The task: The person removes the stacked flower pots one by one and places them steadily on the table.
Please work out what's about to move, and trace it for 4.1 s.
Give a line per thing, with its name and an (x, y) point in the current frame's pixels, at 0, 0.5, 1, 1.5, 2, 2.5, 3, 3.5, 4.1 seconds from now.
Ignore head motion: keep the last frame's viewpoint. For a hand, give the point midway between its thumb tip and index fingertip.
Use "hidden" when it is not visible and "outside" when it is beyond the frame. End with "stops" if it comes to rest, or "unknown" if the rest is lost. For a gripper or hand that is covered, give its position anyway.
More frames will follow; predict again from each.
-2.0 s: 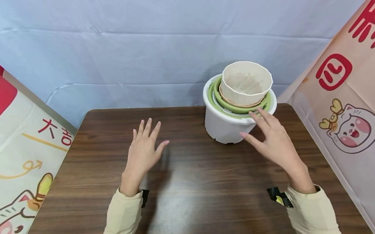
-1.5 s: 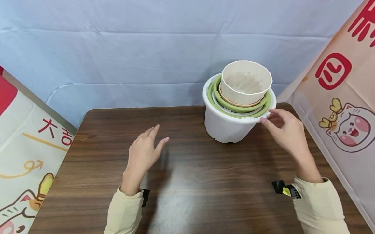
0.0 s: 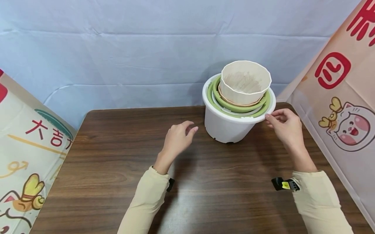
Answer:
left hand: (200, 125) (204, 122) (209, 113) (214, 110) (216, 108) (219, 111) stops

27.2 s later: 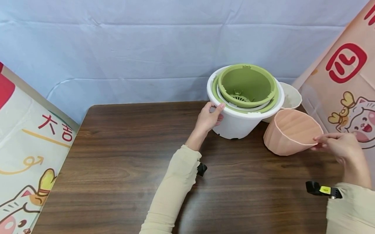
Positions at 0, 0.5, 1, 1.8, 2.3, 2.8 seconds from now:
right hand: (320, 140) (317, 140) (314, 138) (311, 125) (296, 119) (282, 113)

